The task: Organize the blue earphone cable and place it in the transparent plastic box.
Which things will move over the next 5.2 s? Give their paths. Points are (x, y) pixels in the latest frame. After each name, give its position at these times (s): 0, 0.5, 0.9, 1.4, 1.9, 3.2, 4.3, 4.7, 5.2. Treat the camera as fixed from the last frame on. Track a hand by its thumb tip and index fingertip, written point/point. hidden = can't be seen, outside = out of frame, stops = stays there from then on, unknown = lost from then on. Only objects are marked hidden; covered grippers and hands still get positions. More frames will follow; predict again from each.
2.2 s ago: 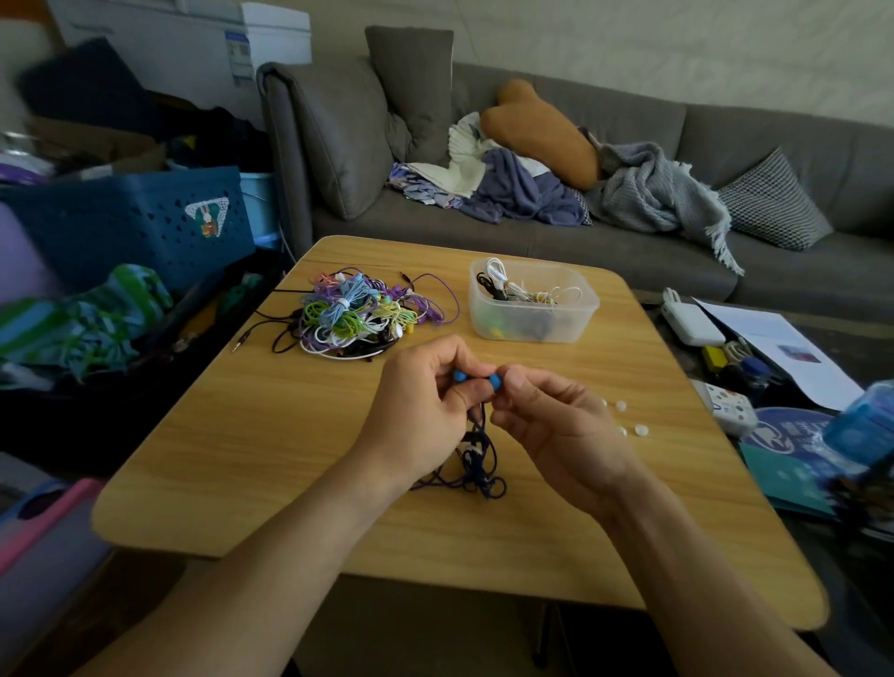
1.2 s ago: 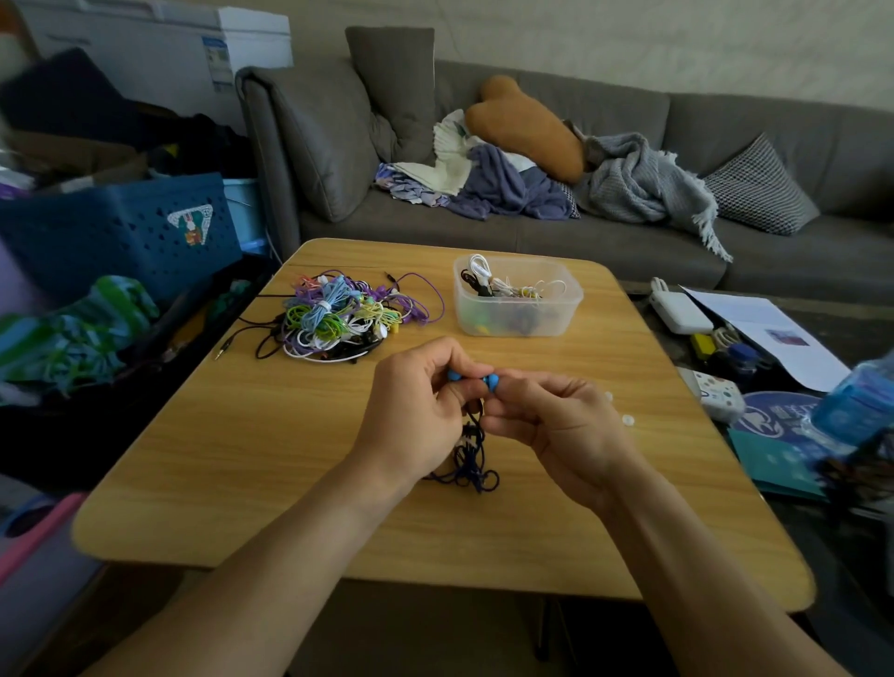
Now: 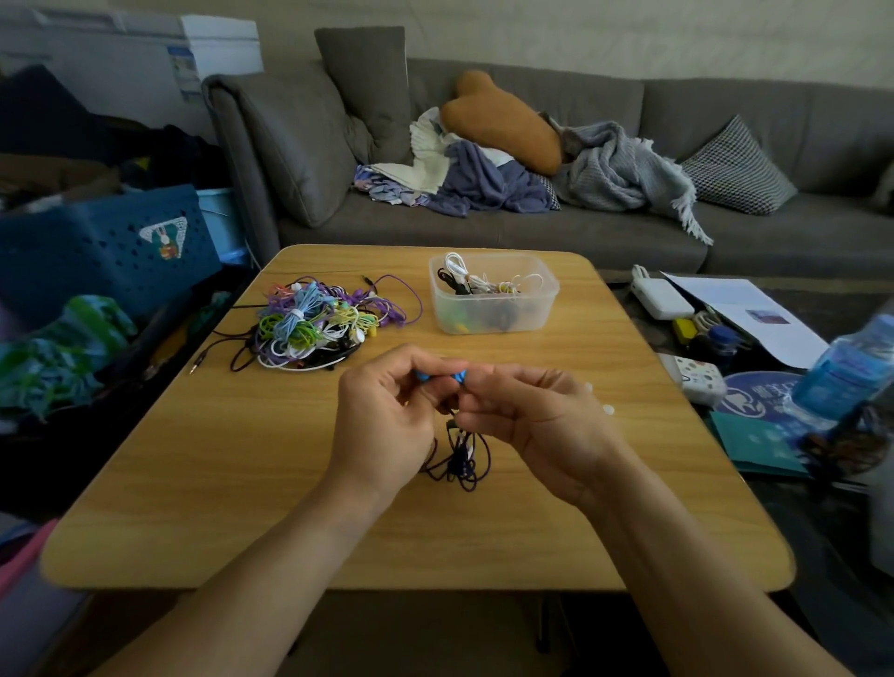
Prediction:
dark blue earphones: (460, 447) (472, 446) (471, 436) (471, 435) (458, 437) (438, 447) (460, 448) (462, 450) (454, 451)
left hand: (447, 374)/(466, 364) (463, 375)/(467, 359) (466, 373)/(463, 348) (467, 375)/(470, 353) (448, 373)/(461, 363) (416, 377)/(448, 371) (430, 384)/(460, 362) (435, 384)/(463, 368) (449, 388)/(456, 370)
right hand: (468, 382)/(456, 385) (474, 374)/(467, 378) (479, 373)/(471, 369) (485, 386)/(474, 375) (476, 389)/(463, 375) (457, 392)/(442, 379) (472, 391)/(459, 384) (467, 390)/(463, 381) (472, 391)/(470, 374)

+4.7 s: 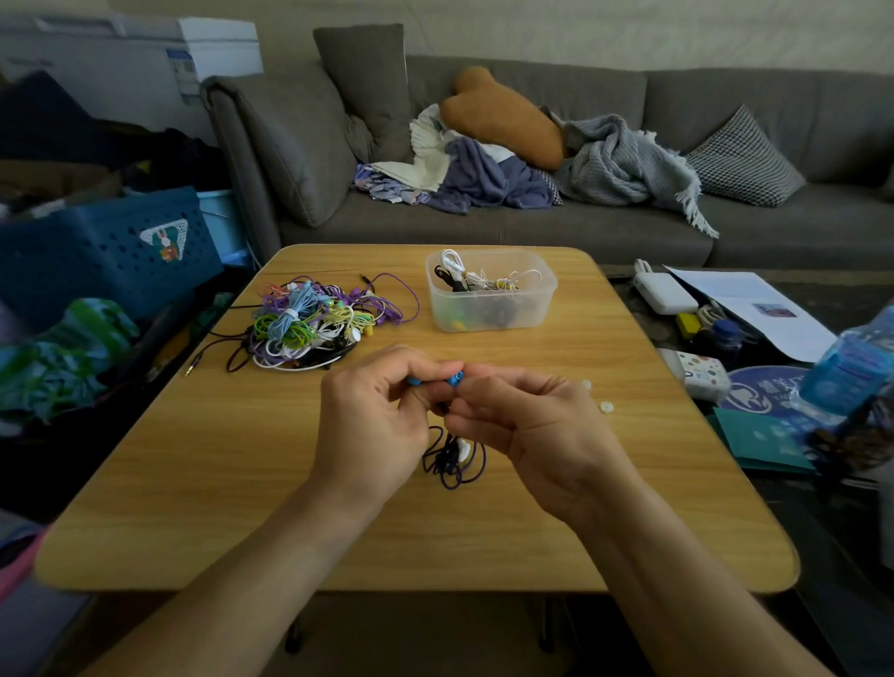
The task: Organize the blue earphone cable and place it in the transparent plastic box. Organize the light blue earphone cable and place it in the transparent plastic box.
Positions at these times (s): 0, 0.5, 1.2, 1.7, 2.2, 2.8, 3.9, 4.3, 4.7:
dark blue earphones: (450, 449) (443, 450) (448, 467) (420, 415) (500, 236) (501, 275) stops
light blue earphones: (291, 310) (291, 310) (291, 310) (291, 310) (290, 308) (289, 305) (268, 326) (240, 325) (266, 321)
bright green earphones: (295, 336) (295, 336) (295, 336) (295, 336) (295, 336) (295, 336) (338, 361) (357, 371) (357, 371)
left hand: (426, 383)/(453, 366) (441, 386)/(446, 367) (436, 415)/(456, 397) (384, 367)/(396, 382) (322, 317)/(320, 295) (325, 349)/(290, 298) (256, 332)/(268, 317) (234, 305)/(260, 306) (247, 291)/(265, 289)
right hand: (458, 388)/(453, 379) (463, 390)/(461, 371) (445, 410)/(449, 334) (414, 425)/(413, 411) (499, 239)/(514, 230) (479, 248)/(489, 251) (343, 370)/(345, 328) (348, 359)/(350, 318) (276, 364)/(288, 298)

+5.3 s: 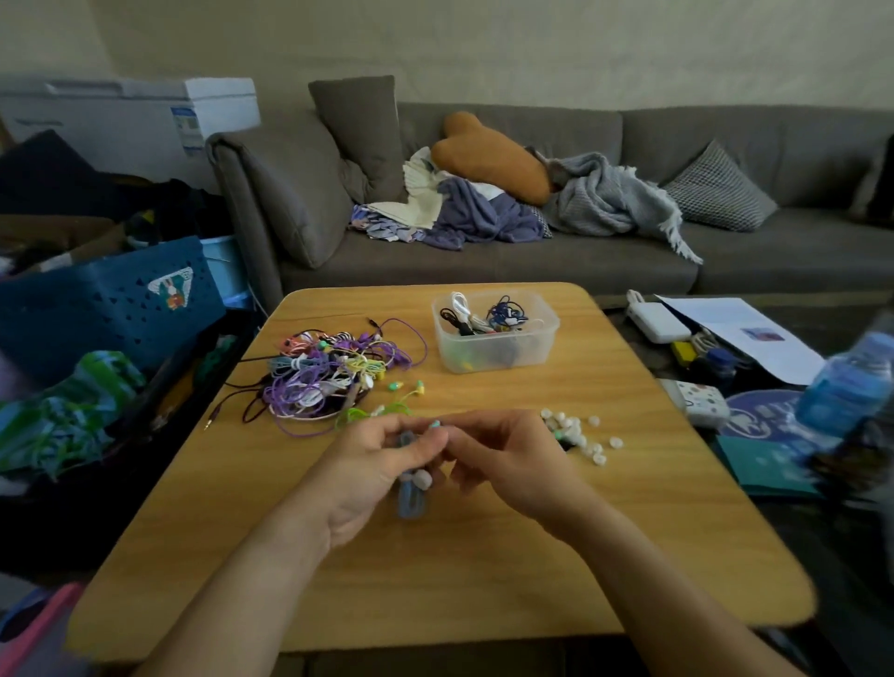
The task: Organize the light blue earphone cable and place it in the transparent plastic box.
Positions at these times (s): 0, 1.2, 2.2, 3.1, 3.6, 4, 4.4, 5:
light blue earphones: (413, 482) (450, 474) (465, 475) (458, 464) (461, 468) (458, 484) (449, 508) (444, 502)
white silicone ear tip: (616, 442) (616, 442) (614, 443) (498, 425) (497, 424) (493, 431) (492, 444) (483, 436)
left hand: (447, 438)/(447, 431) (461, 413)/(471, 421) (487, 442)/(495, 428) (477, 416)/(488, 401) (483, 418)/(496, 407) (486, 421)/(490, 429) (486, 446)/(477, 453) (488, 436)/(483, 448)
right hand: (447, 432)/(428, 426) (468, 426)/(472, 426) (615, 436)/(610, 432) (502, 429)/(489, 407) (497, 431)/(494, 413) (498, 439)/(491, 421) (499, 454)/(492, 432) (487, 450)/(486, 438)

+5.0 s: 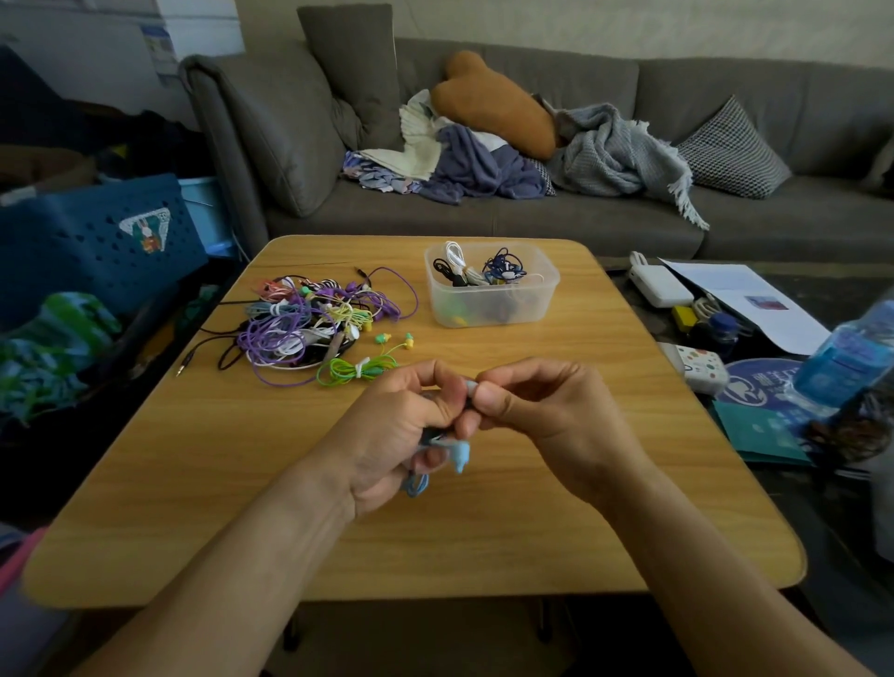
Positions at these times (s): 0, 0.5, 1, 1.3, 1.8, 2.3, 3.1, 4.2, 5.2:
light blue earphones: (426, 455) (432, 422) (441, 419) (448, 455) (448, 455) (449, 461) (447, 447) (447, 442) (440, 445)
white silicone ear tip: (472, 388) (456, 362) (446, 362) hidden hidden hidden (440, 390) (438, 389) (427, 399)
white silicone ear tip: hidden hidden hidden hidden (587, 409) (586, 403) hidden (491, 389) (476, 398)
left hand: (478, 388)/(471, 401) (450, 361)/(459, 365) (445, 354)/(472, 355) (484, 392)/(481, 389) (473, 391)/(486, 391) (477, 400)/(490, 401) (474, 386)/(483, 374) (475, 384)/(483, 380) (465, 391)/(475, 387)
right hand: (476, 402)/(475, 391) (483, 381)/(477, 345) (489, 397)/(480, 373) (489, 401)/(489, 373) (595, 409)/(594, 400) (586, 394)/(584, 393) (506, 384)/(508, 373) (499, 405)/(487, 393) (484, 403)/(478, 403)

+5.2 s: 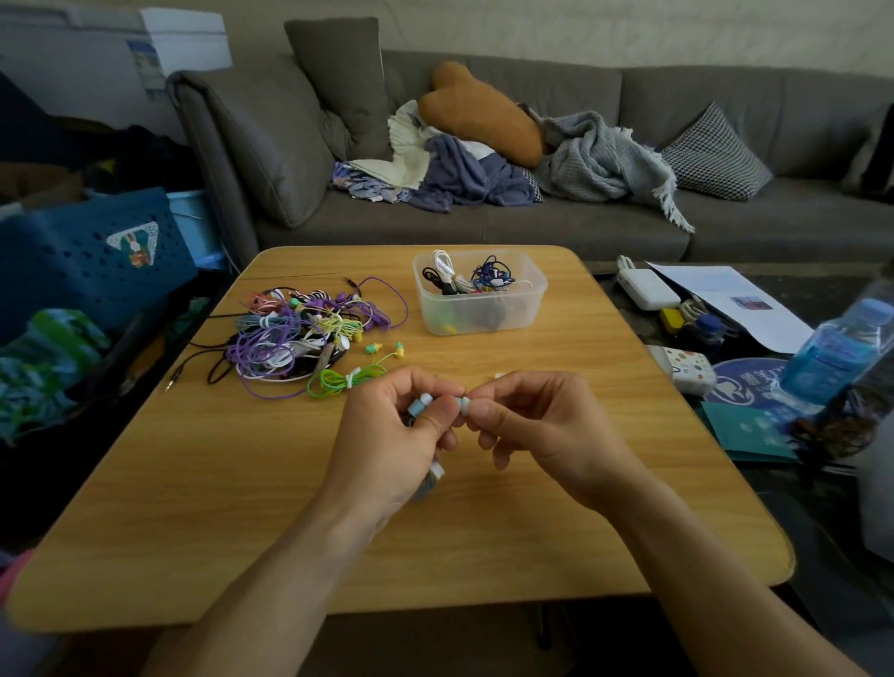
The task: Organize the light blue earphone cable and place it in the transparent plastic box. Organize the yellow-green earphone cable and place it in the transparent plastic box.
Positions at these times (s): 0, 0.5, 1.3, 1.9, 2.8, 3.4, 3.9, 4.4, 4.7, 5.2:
light blue earphones: (430, 454) (426, 471) (435, 462) (431, 430) (465, 363) (487, 259) (469, 272) (451, 285) stops
pale yellow-green earphones: (338, 327) (338, 327) (338, 327) (338, 327) (338, 327) (338, 327) (338, 327) (332, 329) (339, 330) (374, 287)
white silicone ear tip: (465, 406) (462, 408) (462, 401) (436, 371) hidden hidden hidden hidden hidden hidden
left hand: (454, 399)/(464, 395) (457, 404)/(463, 403) (454, 388)/(463, 390) (414, 363)/(442, 357) (422, 385)/(414, 316) (337, 358)/(321, 320) (304, 359)/(285, 306) (286, 356)/(286, 351) (303, 340)/(286, 332) (383, 331)/(346, 278)
right hand: (472, 410)/(467, 411) (464, 424)/(466, 418) (465, 404)/(464, 395) (437, 430)/(455, 357) (457, 362)/(449, 352) (472, 236)/(487, 245) (429, 259)/(450, 285) (328, 340)/(336, 332) (355, 299)/(361, 314) (405, 259)/(389, 272)

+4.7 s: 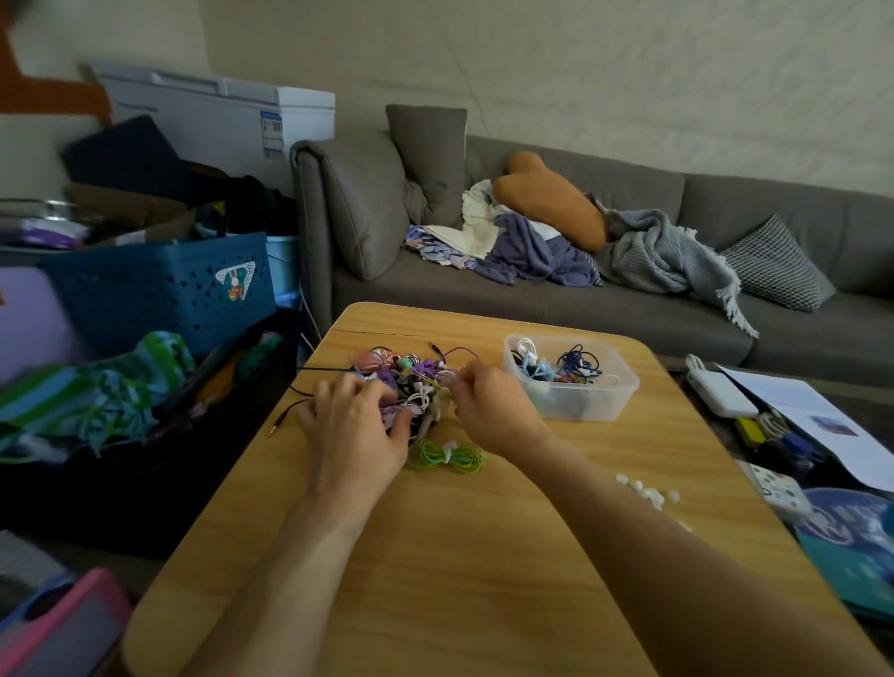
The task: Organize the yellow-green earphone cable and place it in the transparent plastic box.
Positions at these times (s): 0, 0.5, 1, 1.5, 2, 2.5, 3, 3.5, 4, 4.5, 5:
pale yellow-green earphones: (439, 401) (499, 373) (538, 452) (525, 496) (519, 498) (509, 544) (520, 591) (545, 594) (546, 593) (546, 588) (545, 584)
left hand: (408, 407)/(392, 396) (509, 419)/(477, 362) (520, 458)/(522, 474) (497, 502)/(504, 482) (471, 474)/(494, 453) (501, 472)/(512, 444) (516, 534)/(529, 471) (542, 494)/(540, 487) (550, 474)/(548, 480) (560, 487)/(559, 488) (559, 490)/(557, 487)
right hand: (458, 373)/(460, 387) (532, 351)/(514, 360) (577, 494)/(559, 431) (529, 490)/(538, 486) (526, 508)/(523, 480) (495, 511)/(518, 492) (514, 511)/(494, 496) (522, 501)/(544, 499) (646, 467)/(637, 456) (639, 496)/(630, 493) (640, 479)/(636, 472)

